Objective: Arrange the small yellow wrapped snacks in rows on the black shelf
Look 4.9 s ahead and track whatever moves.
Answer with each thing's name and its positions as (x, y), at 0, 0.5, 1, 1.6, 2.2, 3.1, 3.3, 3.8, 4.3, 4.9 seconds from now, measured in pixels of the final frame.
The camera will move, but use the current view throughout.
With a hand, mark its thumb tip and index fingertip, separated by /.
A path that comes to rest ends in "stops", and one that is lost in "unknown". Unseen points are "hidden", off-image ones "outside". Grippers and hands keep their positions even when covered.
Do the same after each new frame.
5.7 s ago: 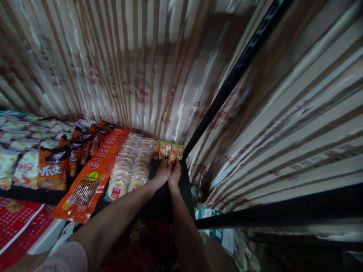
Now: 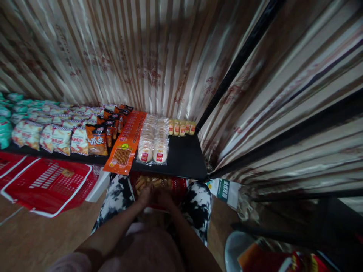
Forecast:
small yellow wrapped snack: hidden (163, 188) (171, 181) (180, 173) (185, 168) (189, 153) (189, 152) (188, 156) (193, 150) (194, 136)
left hand: (154, 190)/(155, 189) (161, 183)/(161, 183) (166, 176)/(167, 175) (179, 178)/(177, 173) (185, 176)/(183, 166) (188, 158)/(189, 157) (186, 156)/(188, 153) (188, 150)/(188, 156) (192, 143)/(191, 148) (193, 142)/(196, 141)
right hand: (157, 195)/(150, 193) (164, 191)/(161, 185) (174, 184)/(176, 174) (187, 169)/(188, 163) (193, 162)/(193, 160) (191, 158)/(191, 155) (191, 157)/(192, 154) (191, 160)/(189, 150) (191, 151)/(193, 147) (192, 141)/(195, 137)

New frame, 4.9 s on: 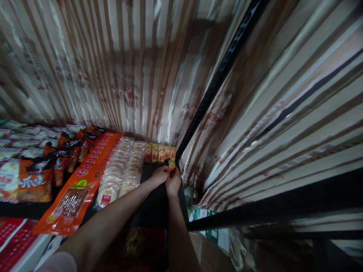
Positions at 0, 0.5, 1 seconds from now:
small yellow wrapped snack: (172, 165) (171, 158) (168, 157)
left hand: (169, 174)/(174, 173) (165, 167)/(169, 166) (164, 167)/(168, 166)
right hand: (169, 172)/(174, 166) (168, 164)/(173, 160) (168, 163)/(169, 159)

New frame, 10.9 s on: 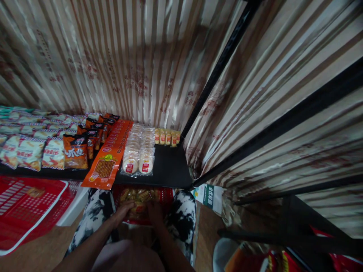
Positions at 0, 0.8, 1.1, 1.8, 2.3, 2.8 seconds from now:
small yellow wrapped snack: (140, 209) (146, 205) (149, 205) (158, 194) (166, 185) (171, 178)
left hand: (136, 205)/(137, 203) (140, 214)/(144, 207) (145, 216)/(148, 207) (157, 207)/(159, 197) (167, 196)/(166, 187) (172, 188)/(170, 180)
right hand: (149, 202)/(145, 205) (153, 203)/(149, 202) (154, 204)/(153, 198) (165, 197)/(164, 189) (170, 192)/(169, 185) (173, 186)/(174, 178)

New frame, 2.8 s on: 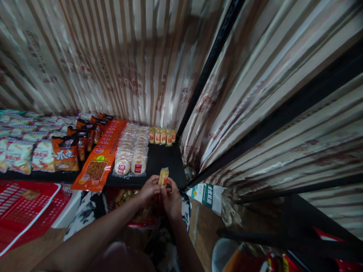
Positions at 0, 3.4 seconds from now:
small yellow wrapped snack: (163, 178) (175, 138)
left hand: (163, 188)/(162, 180) (172, 149)/(173, 148)
right hand: (164, 186)/(167, 178) (174, 148)/(174, 142)

